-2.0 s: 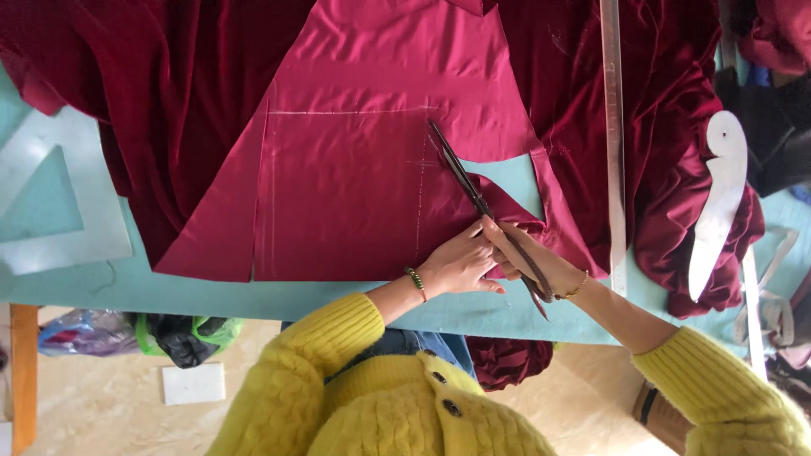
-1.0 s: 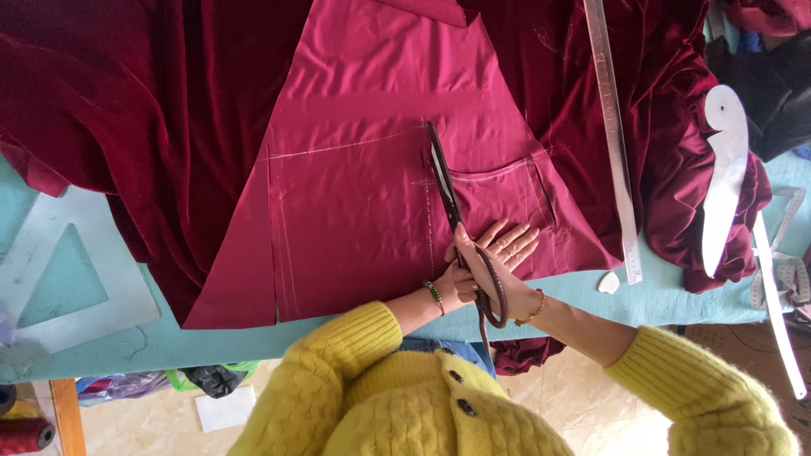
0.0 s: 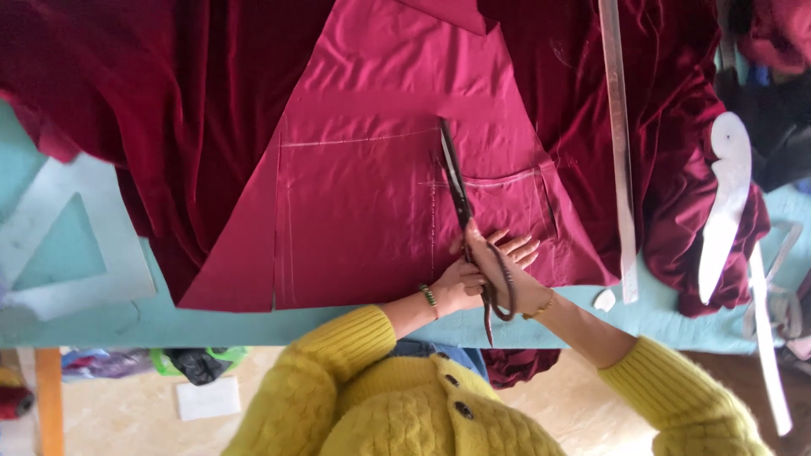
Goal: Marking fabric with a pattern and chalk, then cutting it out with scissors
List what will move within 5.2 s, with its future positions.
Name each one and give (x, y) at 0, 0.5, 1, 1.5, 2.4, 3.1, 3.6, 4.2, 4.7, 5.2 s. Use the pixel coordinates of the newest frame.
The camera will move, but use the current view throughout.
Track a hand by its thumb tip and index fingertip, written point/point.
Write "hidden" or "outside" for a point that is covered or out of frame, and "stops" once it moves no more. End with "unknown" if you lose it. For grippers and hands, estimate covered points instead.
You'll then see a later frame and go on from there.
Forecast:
large tailor's scissors: (468, 223) (517, 174) (517, 99) (518, 99) (464, 215) (462, 217) (511, 193) (515, 102) (508, 99) (468, 104)
left hand: (523, 276)/(502, 260) (466, 203)/(445, 155) (467, 197)/(443, 148) (467, 194)/(443, 146) (437, 152)/(431, 114) (436, 154)/(430, 114) (466, 195)/(446, 149) stops
right hand: (470, 244)/(510, 235) (531, 176)/(518, 207) (533, 110)/(503, 114) (538, 108)/(506, 114) (466, 230)/(464, 250) (466, 228)/(458, 249) (538, 205)/(511, 210) (532, 114)/(497, 106) (526, 111)/(493, 108) (478, 123)/(473, 118)

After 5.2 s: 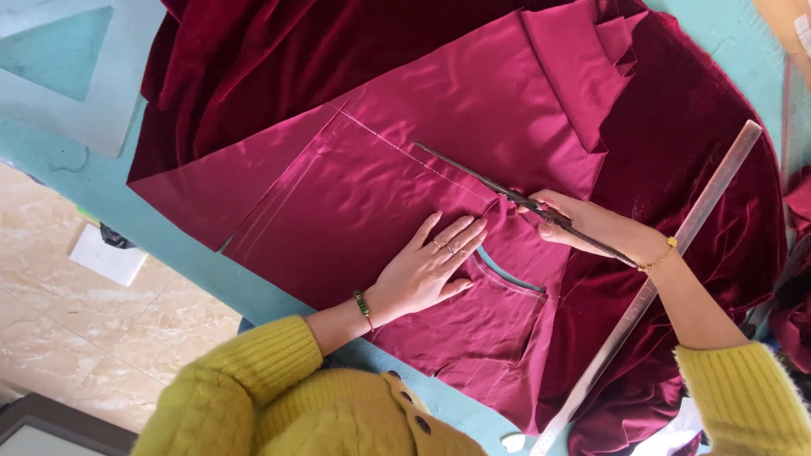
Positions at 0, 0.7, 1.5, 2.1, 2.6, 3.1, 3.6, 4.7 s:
large tailor's scissors: (530, 205) (495, 186) (469, 170) (480, 187) (606, 337) (610, 344) stops
burgundy velvet bodice piece: (384, 251) (384, 251) (384, 251) (384, 251) (384, 251) (401, 235) (400, 225) (401, 246)
left hand: (472, 282)/(487, 233) (472, 279)/(486, 231) (469, 280)/(484, 231) (466, 284)/(483, 239) (334, 246)/(312, 197) (303, 209)/(283, 190) (264, 202)/(254, 193) (315, 156)/(314, 136)
right hand: (527, 231)/(524, 218) (490, 201)/(498, 207) (460, 189)/(465, 188) (482, 216)/(480, 208) (567, 346)/(603, 350) (580, 365)/(621, 358) (517, 352)/(541, 335) (365, 309)/(372, 299)

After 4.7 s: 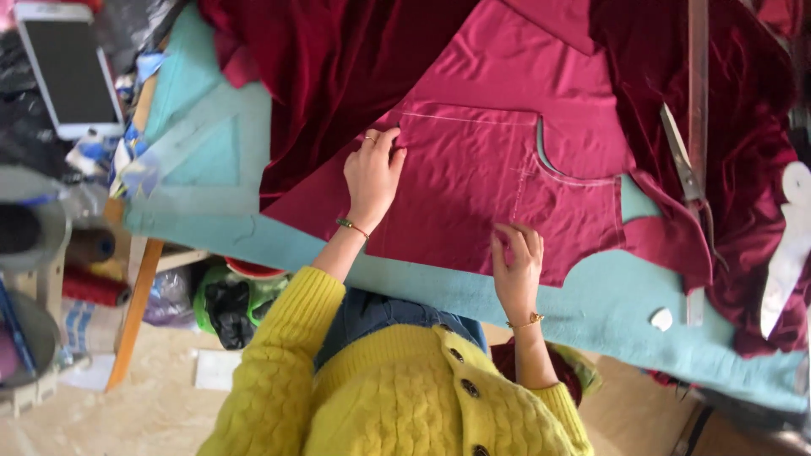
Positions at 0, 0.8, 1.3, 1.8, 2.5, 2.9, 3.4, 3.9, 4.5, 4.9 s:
burgundy velvet bodice piece: (488, 196) (491, 193) (477, 205) (548, 203) (503, 161) (484, 164) (490, 162) (458, 235) stops
left hand: (404, 152)/(398, 137) (454, 180)/(449, 188) (446, 155)/(447, 122) (428, 106)/(451, 72) (385, 145)/(367, 115) (359, 158)/(348, 129) (369, 168)/(364, 130) (312, 258)/(321, 264) (485, 231)/(505, 190) (495, 223)/(511, 177)
right hand: (495, 237)/(496, 226) (493, 231)/(495, 214) (526, 266)/(528, 260) (749, 272)/(756, 251) (621, 255)/(624, 272) (625, 281)/(622, 277) (596, 272)/(616, 262) (582, 383)/(568, 374) (575, 199)/(587, 179) (592, 215)/(618, 196)

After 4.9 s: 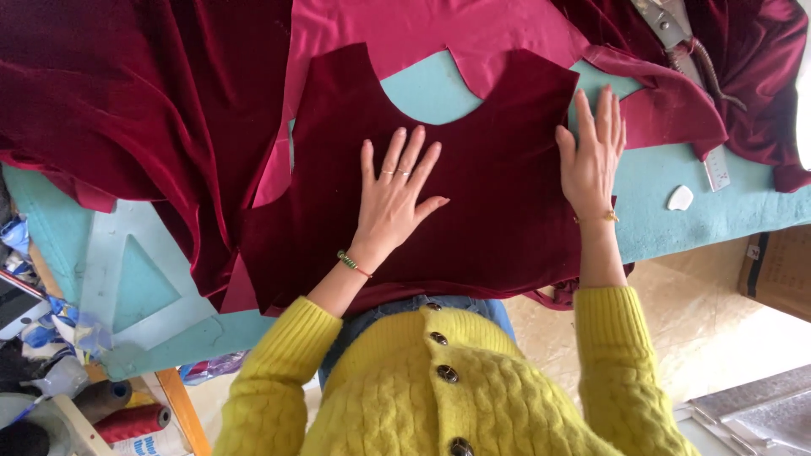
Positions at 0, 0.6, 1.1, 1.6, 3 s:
burgundy velvet bodice piece: (428, 200) (437, 197) (436, 204) (469, 198) (738, 176)
left hand: (449, 198)/(441, 144) (395, 185)/(371, 136) (405, 192)/(377, 143) (430, 200)/(391, 147) (743, 217)/(760, 161)
right hand: (557, 129)/(581, 92) (563, 178)/(585, 151) (556, 177)/(589, 153) (556, 180)/(593, 152) (804, 152)/(738, 121)

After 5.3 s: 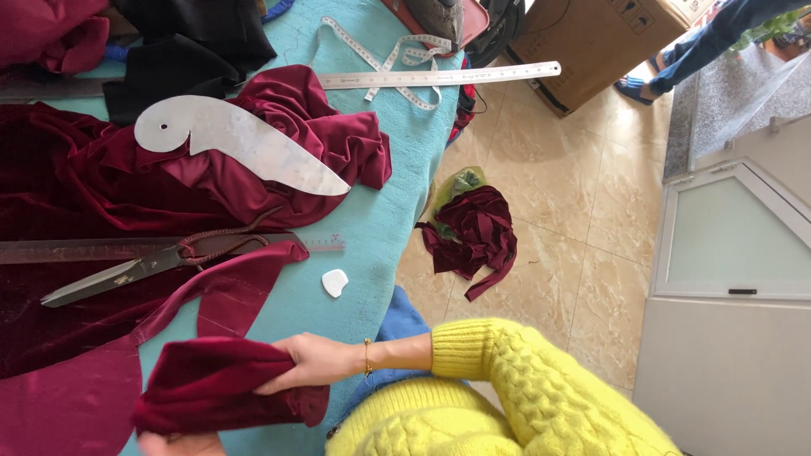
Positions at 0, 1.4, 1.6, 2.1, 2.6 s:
burgundy velvet bodice piece: (226, 384) (248, 393) (250, 394) (252, 393) (248, 401)
left hand: (157, 421)/(177, 377) (172, 424)/(189, 428) (176, 419)/(191, 423) (219, 417)/(207, 417) (182, 444)/(201, 449)
right hand: (260, 394)/(257, 381) (280, 418)/(300, 390) (279, 419)/(303, 387) stops

